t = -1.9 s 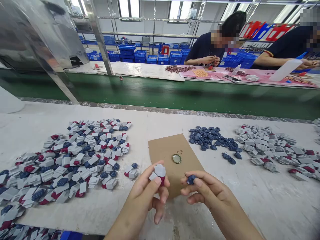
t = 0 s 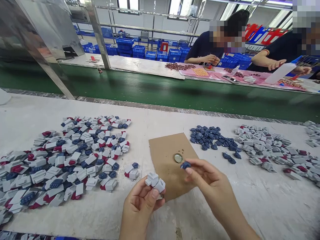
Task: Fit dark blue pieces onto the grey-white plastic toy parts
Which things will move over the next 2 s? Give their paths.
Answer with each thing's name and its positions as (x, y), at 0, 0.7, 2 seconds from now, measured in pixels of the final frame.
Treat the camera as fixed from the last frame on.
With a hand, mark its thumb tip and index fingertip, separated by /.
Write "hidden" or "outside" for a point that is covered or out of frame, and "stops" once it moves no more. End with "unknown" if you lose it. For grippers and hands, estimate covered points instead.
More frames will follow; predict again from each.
grey-white toy part with red tip: (155, 183) (152, 185) (160, 198)
dark blue plastic piece: (186, 165) (177, 158) (170, 192)
left hand: (161, 186)/(155, 177) (157, 188)/(151, 185) (168, 199)/(160, 196)
right hand: (186, 168)/(183, 162) (183, 157)/(176, 155) (177, 195)/(163, 186)

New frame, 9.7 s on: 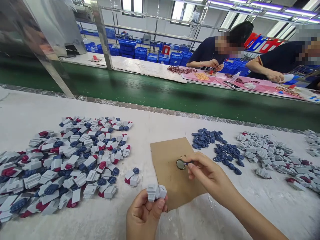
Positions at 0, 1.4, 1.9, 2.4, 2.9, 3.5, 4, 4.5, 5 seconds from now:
grey-white toy part with red tip: (156, 193) (163, 182) (166, 184) (160, 180) (168, 183) (156, 177) (157, 178) (166, 196) (169, 199)
dark blue plastic piece: (189, 163) (183, 186) (181, 205) (190, 165) (177, 201) (183, 163) (185, 161) (184, 189) (181, 193)
left hand: (165, 194)/(160, 190) (171, 182)/(169, 182) (172, 183)/(171, 184) (167, 184)/(167, 187) (167, 186)/(164, 176) (161, 177)/(160, 178) (162, 181)/(163, 182) (176, 199)/(172, 188) (177, 201)/(172, 189)
right hand: (189, 163)/(183, 163) (184, 186)/(179, 176) (187, 208)/(175, 196) (193, 169)/(188, 165) (176, 208)/(173, 204) (193, 168)/(182, 163) (195, 165)/(183, 160) (189, 191)/(180, 184) (188, 196)/(179, 193)

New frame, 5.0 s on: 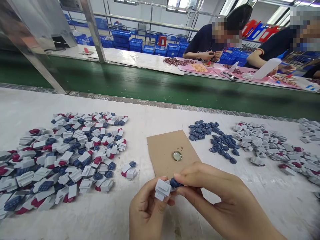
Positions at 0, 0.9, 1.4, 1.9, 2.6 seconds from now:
grey-white toy part with red tip: (163, 189) (175, 192) (182, 204) (179, 187) (189, 214)
dark blue plastic piece: (175, 183) (191, 194) (197, 208) (192, 189) hidden
left hand: (171, 190)/(167, 179) (182, 194)/(180, 185) (187, 206)/(192, 196) (188, 192)/(187, 189) (192, 218)/(191, 203)
right hand: (182, 186)/(173, 183) (160, 134)/(148, 149) (165, 145)/(155, 170) (174, 138)/(155, 167) (182, 159)/(166, 212)

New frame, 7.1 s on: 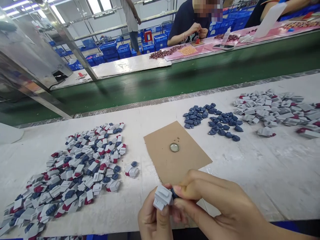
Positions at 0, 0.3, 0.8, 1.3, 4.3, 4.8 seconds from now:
grey-white toy part with red tip: (163, 197) (162, 188) (162, 190) (162, 183) hidden hidden
dark blue plastic piece: (174, 193) (172, 185) (172, 189) (171, 182) hidden hidden
left hand: (167, 202)/(166, 188) (165, 194)/(165, 184) (167, 196)/(170, 195) (164, 185)/(168, 190) unknown
right hand: (180, 197)/(177, 214) (175, 182)/(169, 189) (172, 189)/(176, 194) (168, 178)/(175, 186) unknown

